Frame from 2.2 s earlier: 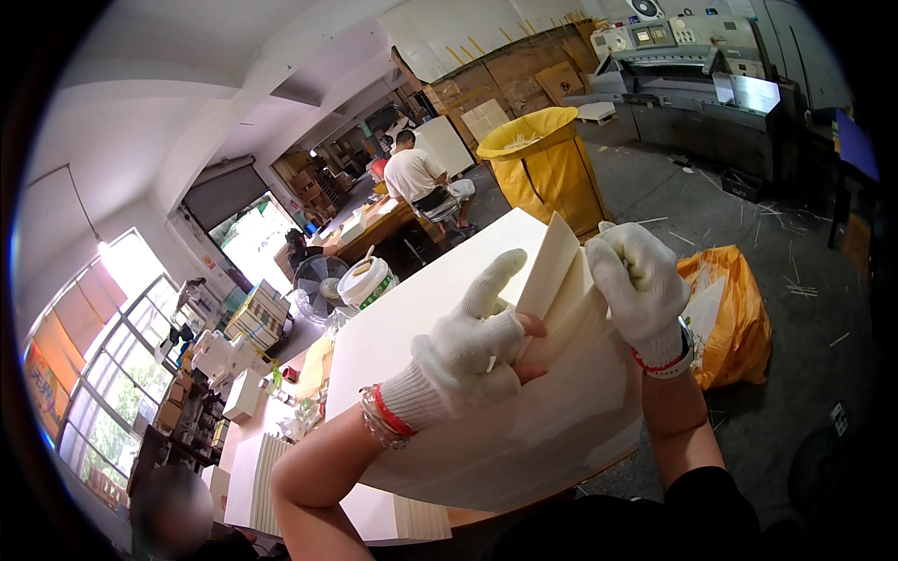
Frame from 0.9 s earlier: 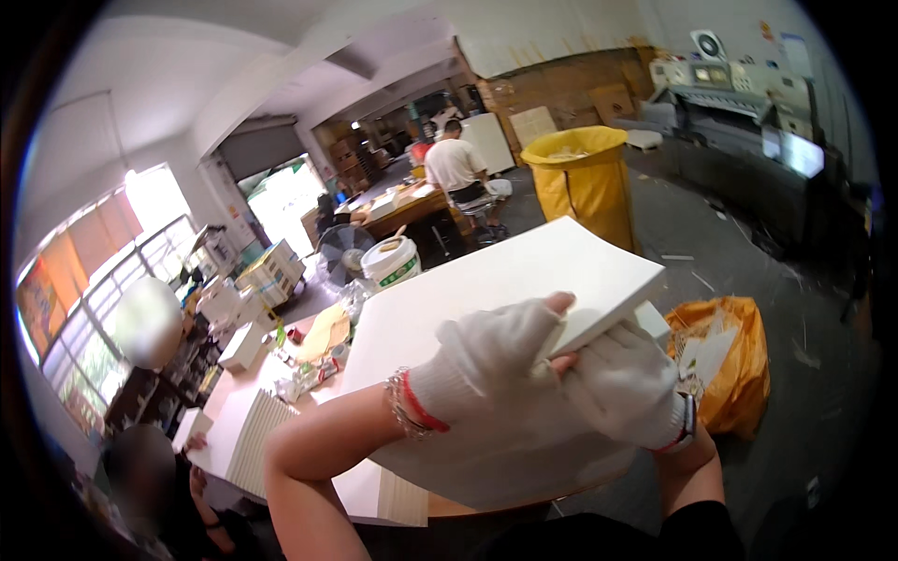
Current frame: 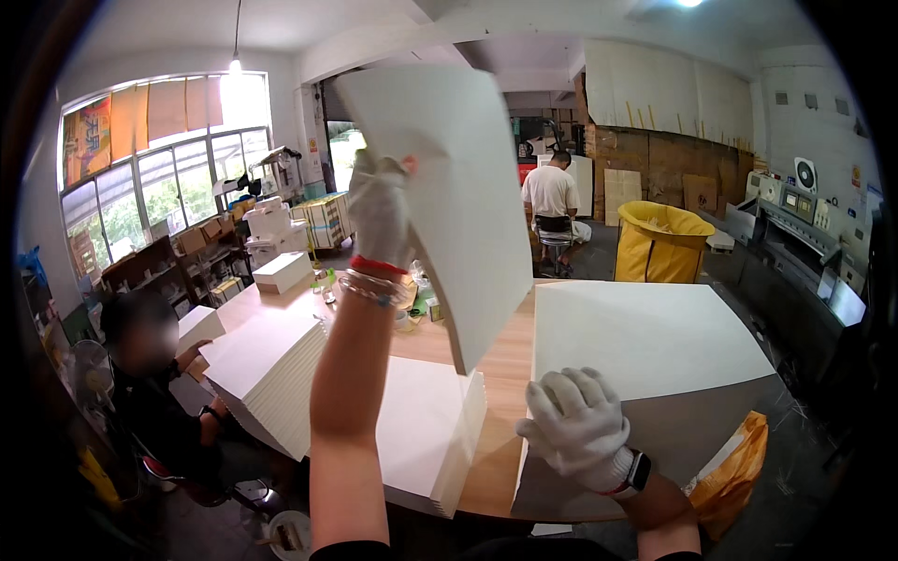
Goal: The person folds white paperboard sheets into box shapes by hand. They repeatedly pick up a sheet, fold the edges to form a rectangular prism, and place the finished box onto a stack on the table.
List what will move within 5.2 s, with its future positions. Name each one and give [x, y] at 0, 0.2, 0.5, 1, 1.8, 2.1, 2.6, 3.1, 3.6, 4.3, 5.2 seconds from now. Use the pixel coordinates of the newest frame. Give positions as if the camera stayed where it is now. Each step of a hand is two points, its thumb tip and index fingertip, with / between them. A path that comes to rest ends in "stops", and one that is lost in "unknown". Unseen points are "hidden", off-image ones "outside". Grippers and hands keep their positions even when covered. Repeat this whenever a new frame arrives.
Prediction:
batch of white paperboard sheets: [456, 196] [394, 225] [421, 281] [419, 420] [416, 425] [416, 427] [418, 425] [420, 426] [415, 424] [415, 424] [425, 469]
left hand: [404, 154]/[399, 142] [344, 176]/[335, 170] [465, 355]/[455, 325] [357, 442]/[356, 432] [344, 470]/[340, 459] [342, 470]/[340, 460] [339, 472]/[338, 454] [337, 473]/[338, 454] [327, 461]/[332, 453] [327, 457]/[333, 453] [550, 403]/[571, 383]
right hand: [527, 418]/[540, 383] [525, 419]/[541, 380] [449, 452]/[453, 417] [451, 464]/[453, 461] [444, 506]/[454, 480] [444, 506]/[452, 482] [445, 507]/[467, 475] [444, 508]/[467, 477] [438, 501]/[463, 476] [437, 500]/[459, 476] [781, 353]/[774, 359]

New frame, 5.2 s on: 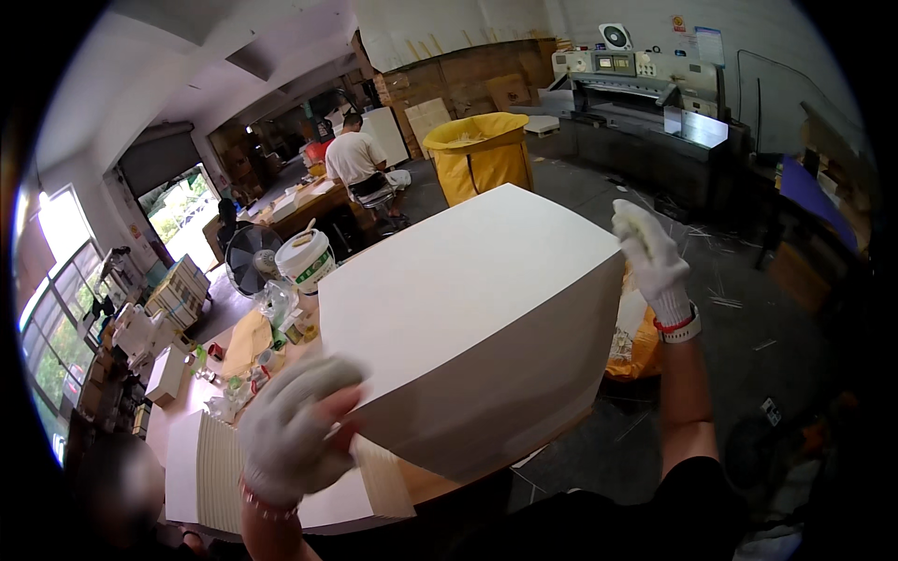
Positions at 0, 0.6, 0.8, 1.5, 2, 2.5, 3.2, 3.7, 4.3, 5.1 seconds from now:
batch of white paperboard sheets: [463, 280] [439, 262] [441, 254] [433, 255] stops
left hand: [356, 420]/[352, 399] [519, 288]/[516, 283] [514, 291]/[512, 286] [516, 302]/[518, 284] [522, 294]/[534, 260] [527, 303]/[535, 264] [528, 302]/[545, 264] [531, 298]/[545, 258] [531, 307]/[537, 264] [514, 302]/[546, 267]
right hand: [630, 221]/[624, 229] [557, 203]/[580, 214] [568, 209]/[572, 201] [572, 216]/[578, 196] [578, 209]/[584, 206] [576, 209]/[581, 197] [572, 205]/[578, 211] [575, 213]/[580, 202] [574, 216]/[579, 200] [576, 207]/[578, 208]

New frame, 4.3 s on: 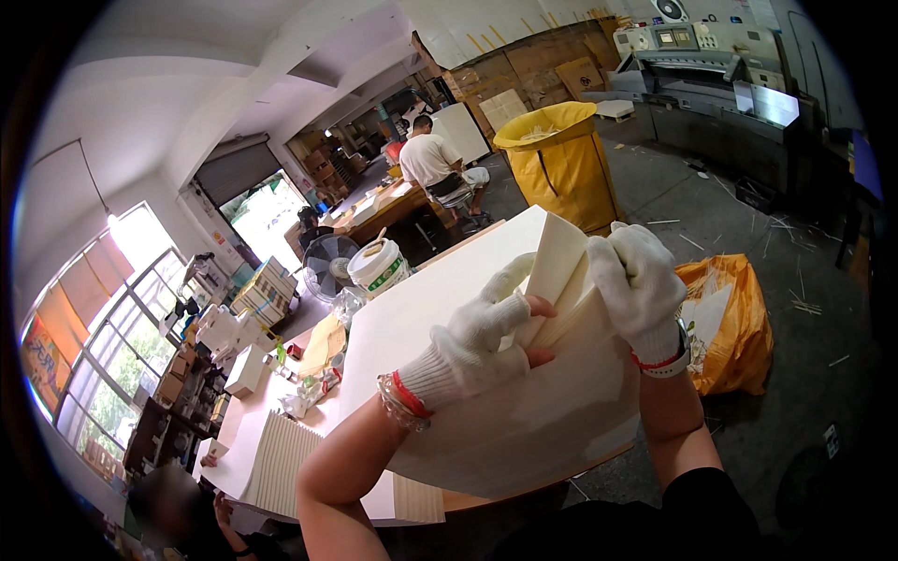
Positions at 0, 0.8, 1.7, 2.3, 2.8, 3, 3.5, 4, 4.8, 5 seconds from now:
left hand: [540, 359]/[548, 314] [520, 354]/[557, 319] [533, 348]/[551, 316] [533, 349]/[548, 317] [539, 356]/[546, 320] [536, 348]/[547, 316] [535, 354]/[548, 313] [526, 347]/[546, 319] [516, 345]/[549, 328] [534, 354]/[545, 327]
right hand: [592, 259]/[594, 242] [595, 248]/[598, 248] [597, 247]/[606, 259] [597, 247]/[610, 262] [602, 239]/[616, 265] [602, 241]/[616, 266] [602, 243]/[617, 269] [601, 243]/[618, 270] [600, 245]/[615, 270] [610, 248]/[610, 263]

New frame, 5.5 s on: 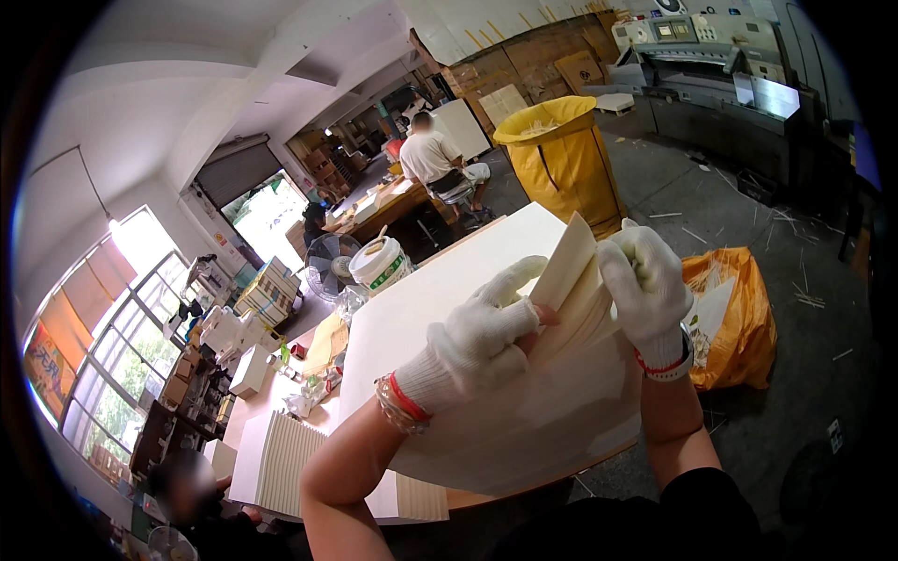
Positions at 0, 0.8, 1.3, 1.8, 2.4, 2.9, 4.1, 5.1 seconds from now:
batch of white paperboard sheets: [455, 292] [430, 304] [371, 343] [224, 334] [265, 396] [332, 468] [346, 465] [375, 506]
left hand: [520, 355]/[539, 330] [520, 339]/[544, 312] [507, 297]/[500, 248] [209, 287]/[182, 264] [328, 393]/[306, 385] [347, 456]/[327, 442] [340, 514]/[340, 504] [307, 453]/[292, 429]
right hand: [603, 243]/[616, 268] [612, 242]/[617, 239] [490, 394]/[485, 367] [387, 452]/[368, 436] [436, 434]/[412, 440] [409, 470]/[410, 462] [421, 511]/[408, 487] [577, 411]/[570, 405]

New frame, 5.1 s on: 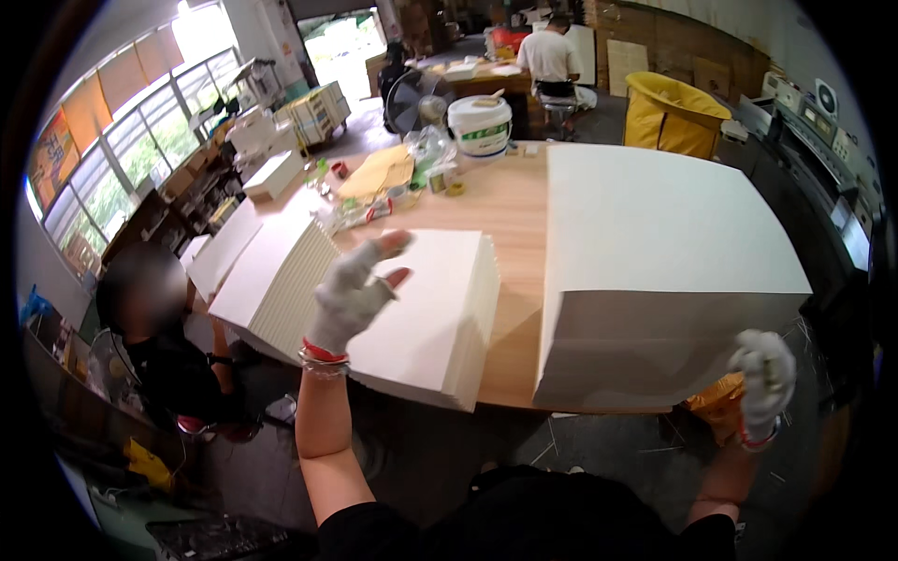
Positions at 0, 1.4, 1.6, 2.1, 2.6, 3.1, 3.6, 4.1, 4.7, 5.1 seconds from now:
batch of white paperboard sheets: [666, 224] [697, 203] [695, 198] stops
left hand: [402, 271]/[401, 232] [735, 277]/[742, 274] [734, 282]/[735, 265] [729, 279]/[752, 262] [740, 294]/[758, 269] [740, 299]/[762, 269] [738, 295]/[759, 270] [739, 290]/[767, 269] stops
right hand: [750, 353]/[744, 346] [793, 245]/[802, 239] [798, 254]/[808, 241] [799, 253]/[808, 234] [797, 254]/[811, 240] [792, 254]/[809, 238] [797, 248]/[805, 240] [794, 250]/[804, 239] [802, 250]/[803, 247] [807, 246]/[804, 254]

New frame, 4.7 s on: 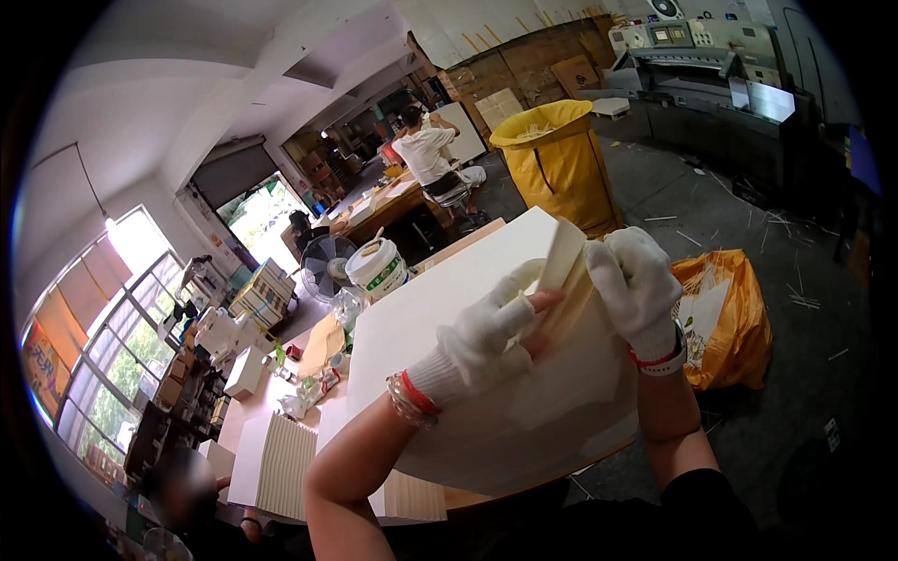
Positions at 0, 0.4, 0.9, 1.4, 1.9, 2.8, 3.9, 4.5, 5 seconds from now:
left hand: [546, 349]/[554, 309] [545, 352]/[559, 306] [545, 357]/[550, 316] [537, 352]/[553, 318] [543, 361]/[551, 325] [542, 354]/[549, 320] [543, 352]/[552, 321] [528, 346]/[535, 327] [538, 354]/[553, 321]
right hand: [596, 253]/[597, 248] [594, 248]/[601, 256] [596, 244]/[601, 255] [595, 245]/[599, 252] [599, 251]/[599, 250] [599, 257]/[603, 244] [606, 247]/[610, 260] stops

